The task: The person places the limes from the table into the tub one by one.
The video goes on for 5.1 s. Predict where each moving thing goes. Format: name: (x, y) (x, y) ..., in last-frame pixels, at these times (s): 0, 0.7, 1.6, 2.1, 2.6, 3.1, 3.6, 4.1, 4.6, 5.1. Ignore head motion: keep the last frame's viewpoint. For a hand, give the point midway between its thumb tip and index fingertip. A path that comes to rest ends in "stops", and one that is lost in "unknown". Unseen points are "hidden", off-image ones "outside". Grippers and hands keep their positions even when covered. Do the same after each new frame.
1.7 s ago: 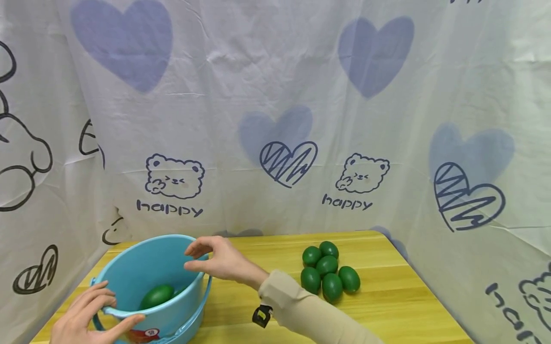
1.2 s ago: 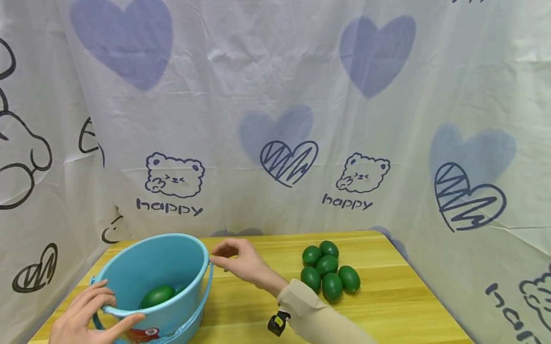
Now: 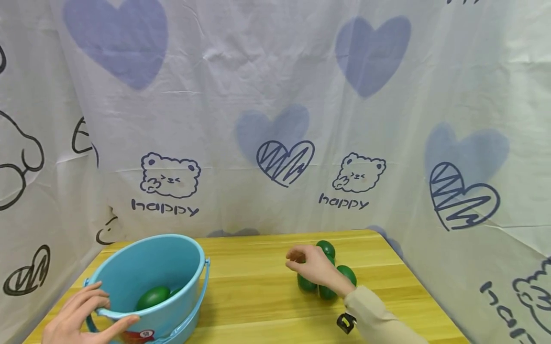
green lime: (346, 275) (346, 275) (347, 274) (349, 273) (348, 259) (337, 252) (318, 252) (296, 258) (277, 259) (244, 257)
right hand: (283, 256) (324, 256) (340, 272) (342, 272) (338, 261) (326, 253) (308, 253) (286, 259) (266, 260) (233, 259)

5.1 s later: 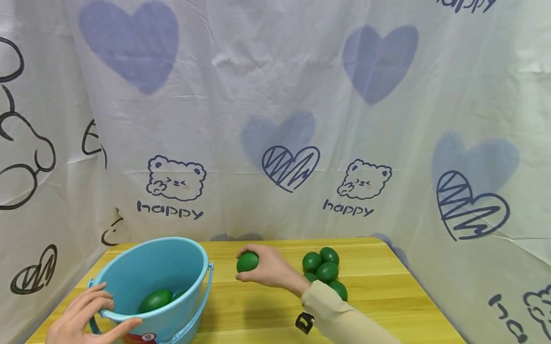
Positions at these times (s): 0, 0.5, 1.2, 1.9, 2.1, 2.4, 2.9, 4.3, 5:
green lime: (248, 262) (228, 262) (205, 258) (197, 261) (196, 258) (194, 258) (180, 293) stops
right hand: (236, 264) (216, 264) (199, 259) (190, 260) (189, 257) (186, 256) (187, 259) (238, 265) (275, 260)

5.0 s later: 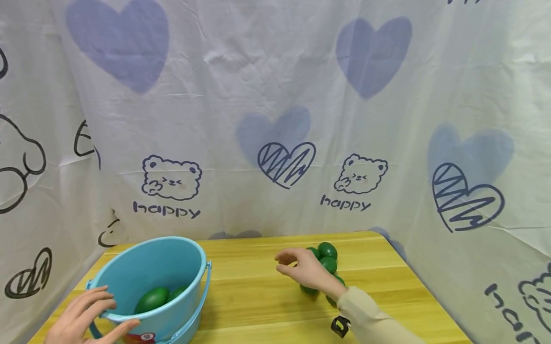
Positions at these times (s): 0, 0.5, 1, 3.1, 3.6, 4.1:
green lime: (334, 290) (334, 290) (334, 290) (340, 272) (337, 268) (332, 264)
left hand: (144, 309) (138, 323) (138, 318) (137, 317) unknown
right hand: (273, 258) (306, 256) (320, 272) (329, 271) (327, 266) (323, 262)

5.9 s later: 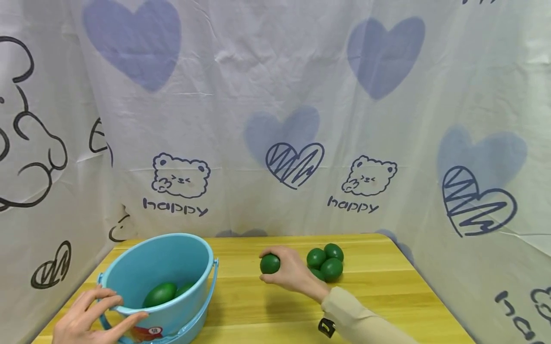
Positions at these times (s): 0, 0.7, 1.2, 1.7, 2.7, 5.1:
green lime: (270, 264) (236, 257) (219, 254) (208, 256) (187, 287) (187, 287)
right hand: (258, 262) (229, 256) (210, 252) (200, 254) (193, 257) (297, 268)

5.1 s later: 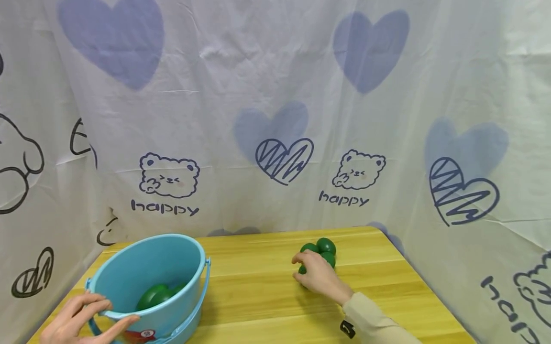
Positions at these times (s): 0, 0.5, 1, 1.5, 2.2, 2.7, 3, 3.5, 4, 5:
green lime: (304, 271) (304, 275) (301, 276) (300, 276) (297, 278) (296, 279) (293, 273) (285, 272) (275, 267) (252, 259)
left hand: (140, 314) (133, 304) stops
right hand: (290, 264) (298, 267) (295, 270) (295, 271) (291, 276) (290, 277) (286, 272) (277, 271) (267, 265) (241, 260)

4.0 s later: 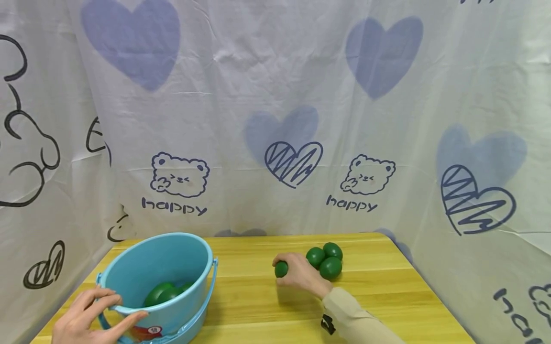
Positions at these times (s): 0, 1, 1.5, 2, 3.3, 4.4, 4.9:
green lime: (282, 269) (260, 261) (239, 256) (220, 253) (193, 258) (188, 284) (188, 284)
right hand: (273, 268) (248, 261) (228, 258) (213, 252) (194, 245) (207, 247) (225, 249)

